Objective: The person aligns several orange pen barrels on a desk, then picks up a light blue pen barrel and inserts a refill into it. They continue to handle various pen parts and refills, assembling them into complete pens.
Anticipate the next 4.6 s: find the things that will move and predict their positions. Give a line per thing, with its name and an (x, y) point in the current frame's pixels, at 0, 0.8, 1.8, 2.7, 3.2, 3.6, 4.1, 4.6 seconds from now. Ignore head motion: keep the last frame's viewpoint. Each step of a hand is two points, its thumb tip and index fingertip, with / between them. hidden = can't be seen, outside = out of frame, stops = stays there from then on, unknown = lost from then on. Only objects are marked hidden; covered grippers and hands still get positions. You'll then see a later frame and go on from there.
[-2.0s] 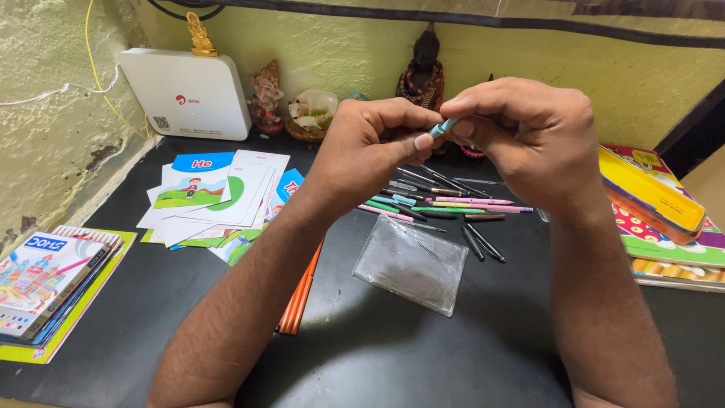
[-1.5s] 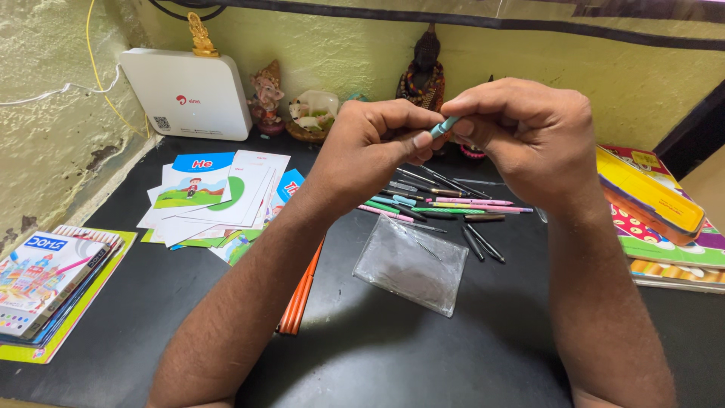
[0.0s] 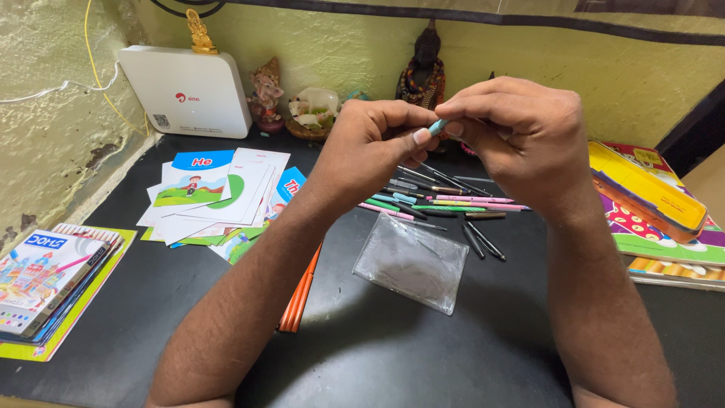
light blue pen barrel: (433, 130) (432, 130) (430, 128) (430, 131) (433, 133) (435, 135) (430, 136) (412, 135)
right hand: (452, 119)/(448, 111) (452, 119)/(449, 107) (452, 120)/(444, 105) (443, 127)/(445, 108) (436, 125)/(447, 115) (458, 104)/(464, 112) (448, 139)/(447, 118) (452, 117)/(456, 120)

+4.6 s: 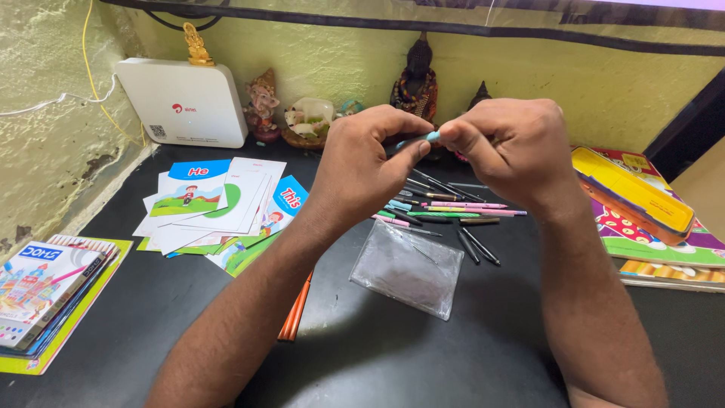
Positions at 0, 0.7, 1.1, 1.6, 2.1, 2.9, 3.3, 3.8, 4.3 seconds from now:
light blue pen barrel: (406, 143) (394, 142) (389, 145) (390, 145) (386, 144) (412, 138) (389, 151) (396, 144) (394, 140)
left hand: (425, 144)/(425, 129) (417, 144)/(418, 130) (421, 143)/(421, 133) (422, 144)/(420, 134) (422, 145)/(418, 135) (414, 143)/(403, 149) (410, 151)/(399, 154) (414, 144)/(398, 150) (413, 144)/(409, 133)
right hand: (444, 125)/(448, 128) (443, 140)/(444, 115) (435, 141)/(446, 132) (438, 135)/(441, 129) (439, 140)/(436, 128) (433, 134)/(439, 129) (428, 148)/(429, 142) (427, 133)/(437, 144) (438, 121)/(440, 155)

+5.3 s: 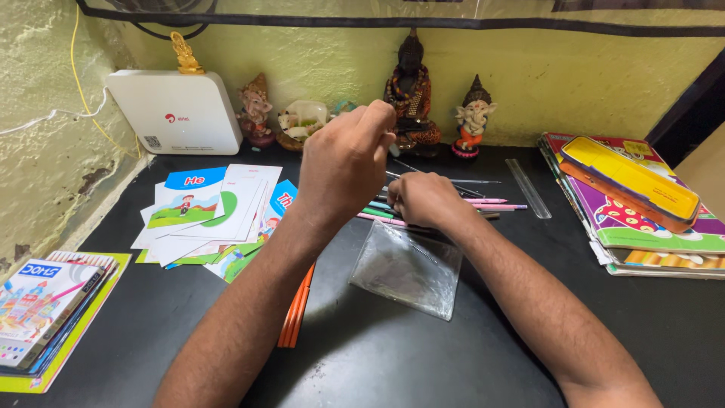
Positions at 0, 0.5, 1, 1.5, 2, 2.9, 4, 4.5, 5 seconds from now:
light blue pen barrel: (377, 118) (374, 103) (388, 96) (392, 96) (388, 111) (384, 125) (411, 296) (402, 311) (415, 318)
light blue pen cap: (409, 170) (416, 158) (457, 76) (458, 82) (439, 99) (430, 121) (441, 298) (441, 307) (446, 316)
left hand: (388, 135)/(385, 125) (376, 104)/(361, 102) (360, 91)/(352, 93) (361, 93)/(353, 95) (380, 114)/(373, 107) (381, 130)/(369, 119) (388, 301)/(392, 280) (382, 263)/(372, 240) (410, 334)/(418, 309)
right hand: (401, 207)/(393, 203) (422, 143)/(415, 141) (477, 77)/(468, 63) (475, 80)/(466, 67) (448, 101)/(442, 84) (433, 125)/(426, 111) (444, 198)/(448, 180) (453, 199)/(450, 179) (442, 203)/(445, 184)

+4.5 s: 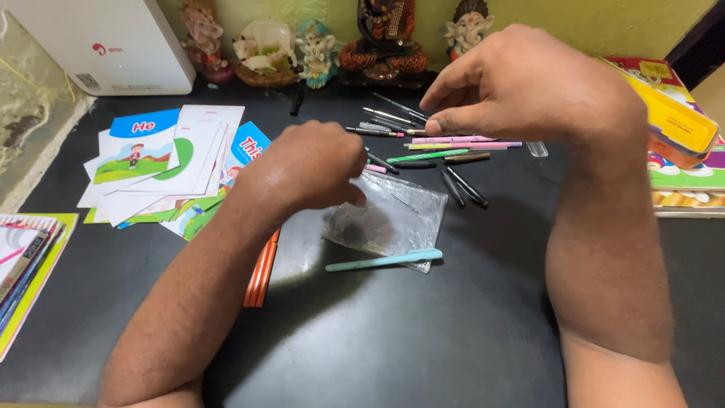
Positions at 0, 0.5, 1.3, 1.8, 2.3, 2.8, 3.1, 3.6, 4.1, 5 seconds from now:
light blue pen barrel: (383, 261) (398, 266) (413, 215) (407, 283) stops
light blue pen cap: (425, 255) (432, 263) (440, 214) (449, 296) stops
clear plastic pouch: (387, 219) (387, 219) (390, 174) (395, 180) (395, 180) (395, 180) (395, 180) (395, 180) (405, 176) (409, 203)
left hand: (359, 210)/(347, 184) (392, 283)/(402, 257) (399, 220)/(401, 208) (383, 283)/(396, 246) (386, 256)/(391, 218) (380, 229)/(371, 194) (387, 238)/(377, 202) (385, 225)/(383, 184) (385, 235)/(381, 203) (388, 246)/(372, 220)
right hand: (440, 131)/(438, 106) (426, 137)/(431, 112) (423, 135)/(424, 107) (426, 136)/(423, 106) (429, 132)/(425, 106) (440, 152)/(430, 133) (455, 153)/(447, 145) (475, 141)/(466, 134) (418, 163)/(433, 147) (437, 118)/(433, 112)

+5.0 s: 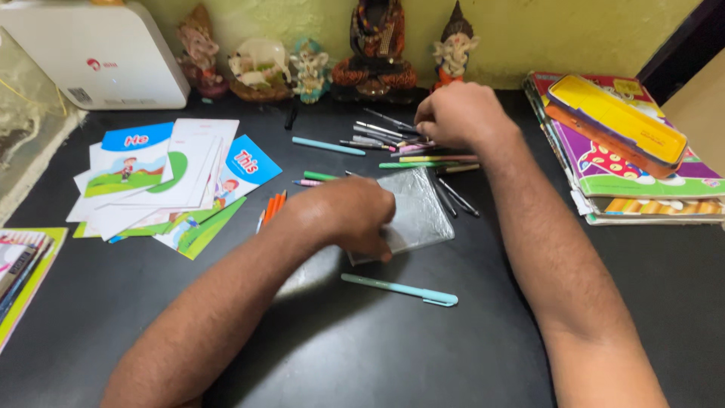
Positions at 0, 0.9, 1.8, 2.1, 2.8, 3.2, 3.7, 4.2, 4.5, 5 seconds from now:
clear plastic pouch: (401, 215) (399, 221) (398, 234) (397, 234) (387, 249) stops
short black pen barrel: (446, 199) (446, 199) (446, 199) (446, 199) (446, 199) (435, 214) (444, 206) (435, 195) (433, 175) hidden
left hand: (381, 258)/(366, 233) (321, 191)/(323, 192) (379, 226)/(377, 198) (377, 229)/(384, 196) (395, 244)/(398, 207) (416, 251)/(405, 197) (425, 241)/(411, 187) (422, 237)/(406, 181) stops
right hand: (427, 134)/(423, 127) (419, 187)/(413, 172) (449, 193)/(449, 174) (444, 198)/(449, 172) (439, 203)/(441, 174) (431, 199)/(429, 174) (434, 201)/(437, 175) (434, 180)/(429, 164) (431, 153)/(425, 138) (449, 186)/(456, 165)

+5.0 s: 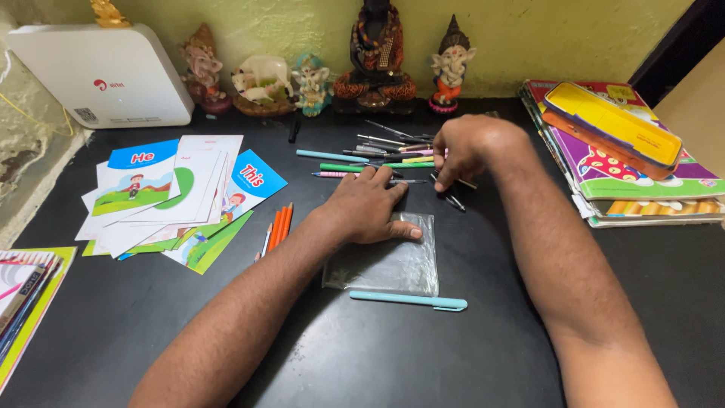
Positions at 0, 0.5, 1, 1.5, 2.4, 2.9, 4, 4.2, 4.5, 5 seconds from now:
black pen with silver tip: (450, 195) (447, 193) (454, 183) (417, 134) hidden hidden hidden hidden hidden hidden
left hand: (421, 240)/(403, 186) (420, 241)/(402, 187) (419, 241)/(401, 187) (418, 242)/(399, 186) (373, 153)/(358, 129) (348, 115)/(339, 116) (344, 143)/(347, 141) (343, 146)/(350, 144) (347, 151)/(348, 147) (351, 154)/(351, 148)
right hand: (443, 190)/(450, 170) (437, 197)/(427, 172) (431, 191)/(417, 166) (419, 148)/(407, 123) (415, 132)/(401, 116) (418, 127)/(404, 111) (432, 155)/(422, 147) (430, 161)/(418, 148) (435, 161)/(428, 148) (445, 125)/(434, 117)

